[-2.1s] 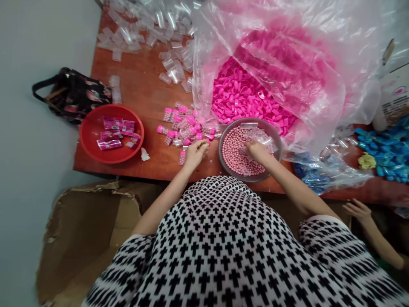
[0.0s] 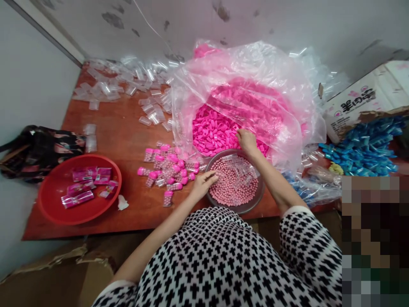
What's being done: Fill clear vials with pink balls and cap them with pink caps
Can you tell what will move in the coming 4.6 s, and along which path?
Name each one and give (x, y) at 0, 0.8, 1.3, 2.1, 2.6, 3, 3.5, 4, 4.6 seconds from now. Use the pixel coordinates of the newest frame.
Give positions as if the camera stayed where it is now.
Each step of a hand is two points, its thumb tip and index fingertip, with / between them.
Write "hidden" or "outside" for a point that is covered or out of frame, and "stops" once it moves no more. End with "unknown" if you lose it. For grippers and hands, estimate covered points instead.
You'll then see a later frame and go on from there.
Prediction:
clear plastic vial: (215, 177) (219, 166) (220, 184) (222, 184) (220, 183) (188, 167) hidden hidden hidden
pink cap: (238, 136) (223, 160) (225, 182) (227, 181) (224, 181) (195, 165) hidden hidden hidden
clear plastic vial: hidden hidden hidden hidden hidden hidden hidden (239, 169) (226, 171)
left hand: (217, 176)/(219, 172) (218, 169)/(219, 165) (222, 182)/(225, 179) (222, 183)/(225, 179) (220, 182)/(223, 179) (189, 168)/(191, 164) (214, 174)/(215, 165) (215, 175)/(215, 173) (215, 174)/(214, 171)
right hand: (238, 134)/(237, 133) (226, 163)/(221, 156) (226, 186)/(223, 182) (231, 184)/(224, 181) (224, 178)/(221, 179) (221, 166)/(222, 166) (228, 163)/(229, 162) (239, 170)/(238, 166) (226, 174)/(223, 171)

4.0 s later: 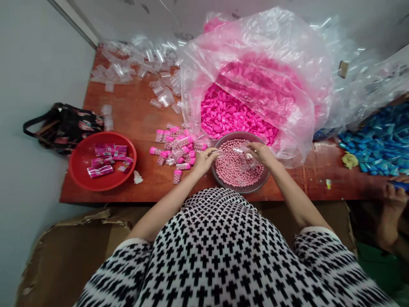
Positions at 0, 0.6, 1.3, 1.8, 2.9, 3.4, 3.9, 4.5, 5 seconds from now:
clear plastic vial: (245, 150) (232, 151) (226, 158) (231, 158) (220, 156) (222, 146) (227, 152) (228, 158) (228, 163)
pink cap: hidden hidden hidden hidden (246, 121) (241, 130) (234, 151) (232, 156) (232, 162)
left hand: (220, 153)/(221, 152) (221, 153)/(220, 151) (223, 162)/(224, 155) (230, 160)/(232, 156) (223, 154)/(225, 153) (224, 144)/(226, 143) (228, 152)/(230, 148) (229, 159)/(232, 156) (231, 164)/(232, 162)
right hand: (245, 151)/(244, 147) (232, 154)/(229, 151) (228, 161)/(230, 156) (236, 162)/(232, 155) (246, 118)/(248, 120) (241, 125)/(242, 123) (237, 148)/(235, 145) (233, 161)/(230, 154) (232, 167)/(231, 163)

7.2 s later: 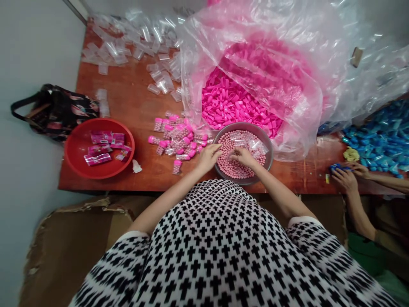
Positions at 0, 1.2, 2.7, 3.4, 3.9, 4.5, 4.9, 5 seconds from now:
clear plastic vial: hidden (225, 153) (221, 143) (219, 141) (229, 138) (231, 146) (232, 154) (232, 154)
pink cap: hidden hidden hidden (250, 103) (235, 137) (236, 144) (236, 152) (236, 153)
left hand: (221, 152)/(224, 145) (223, 154)/(224, 146) (227, 145)/(229, 143) (223, 140)/(225, 139) (230, 136)/(231, 134) (232, 147)/(235, 142) (235, 154)/(238, 151) (235, 154)/(238, 152)

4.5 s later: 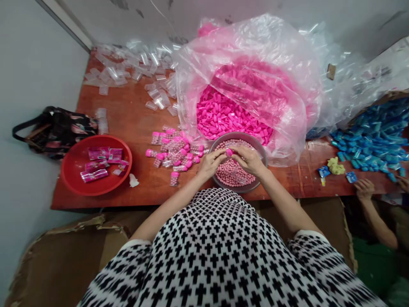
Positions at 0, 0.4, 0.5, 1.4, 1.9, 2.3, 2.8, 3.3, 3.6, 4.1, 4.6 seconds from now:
clear plastic vial: (225, 155) (226, 162) (227, 163) (227, 160) (226, 160) (184, 141) hidden hidden hidden hidden hidden
pink cap: (229, 153) (230, 161) (230, 161) (232, 157) (230, 157) (189, 139) hidden hidden hidden hidden hidden
clear plastic vial: hidden hidden hidden hidden hidden (235, 149) (226, 155) (226, 157) (229, 158) (217, 157) (213, 153)
left hand: (226, 156)/(229, 151) (230, 163)/(232, 160) (230, 163)/(232, 160) (228, 159)/(232, 157) (228, 159)/(231, 158) (191, 143)/(190, 138) (207, 154)/(208, 148) (222, 161)/(224, 155) (229, 161)/(230, 156) (222, 158)/(222, 156) (216, 153)/(217, 150)
right hand: (232, 156)/(226, 149) (232, 165)/(228, 161) (231, 165)/(227, 161) (233, 158)/(229, 157) (230, 157)/(227, 156) (232, 148)/(231, 147) (226, 153)/(225, 155) (226, 162)/(226, 157) (233, 161)/(230, 155) (235, 149)/(234, 150) (227, 117)/(225, 119)

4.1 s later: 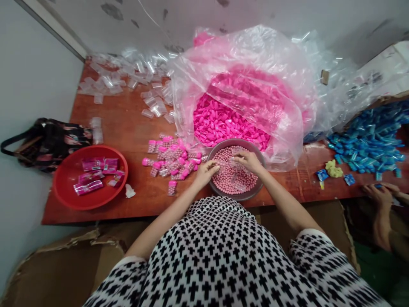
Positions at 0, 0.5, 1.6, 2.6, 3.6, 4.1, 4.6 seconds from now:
clear plastic vial: (215, 165) (211, 162) (195, 155) (220, 165) (218, 167) (177, 155) hidden
pink cap: hidden hidden (208, 115) (224, 163) (223, 164) (183, 151) hidden
clear plastic vial: hidden hidden hidden hidden hidden (233, 162) (225, 167)
left hand: (220, 167)/(220, 165) (214, 162)/(215, 158) (199, 153)/(199, 151) (222, 165)/(224, 162) (217, 166)/(220, 163) (179, 156)/(179, 152) (199, 167)/(201, 162)
right hand: (233, 157)/(233, 158) (224, 124)/(222, 126) (207, 116)/(206, 114) (227, 168)/(225, 165) (220, 161)/(219, 164) (233, 160)/(230, 161) (228, 167)/(225, 169)

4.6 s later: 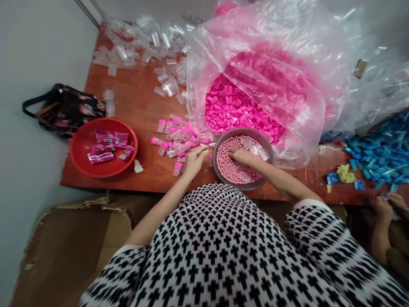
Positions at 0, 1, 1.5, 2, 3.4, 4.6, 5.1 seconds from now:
left hand: (207, 151)/(209, 147) (237, 158)/(238, 153) (232, 158)/(235, 155) (232, 153)/(235, 151) (236, 153)/(238, 156) (233, 150)/(235, 148) unknown
right hand: (234, 157)/(231, 159) (241, 159)/(238, 155) (235, 160)/(236, 160) (246, 145)/(247, 142) (239, 155)/(237, 151) (228, 157)/(234, 140) (228, 157)/(232, 143)

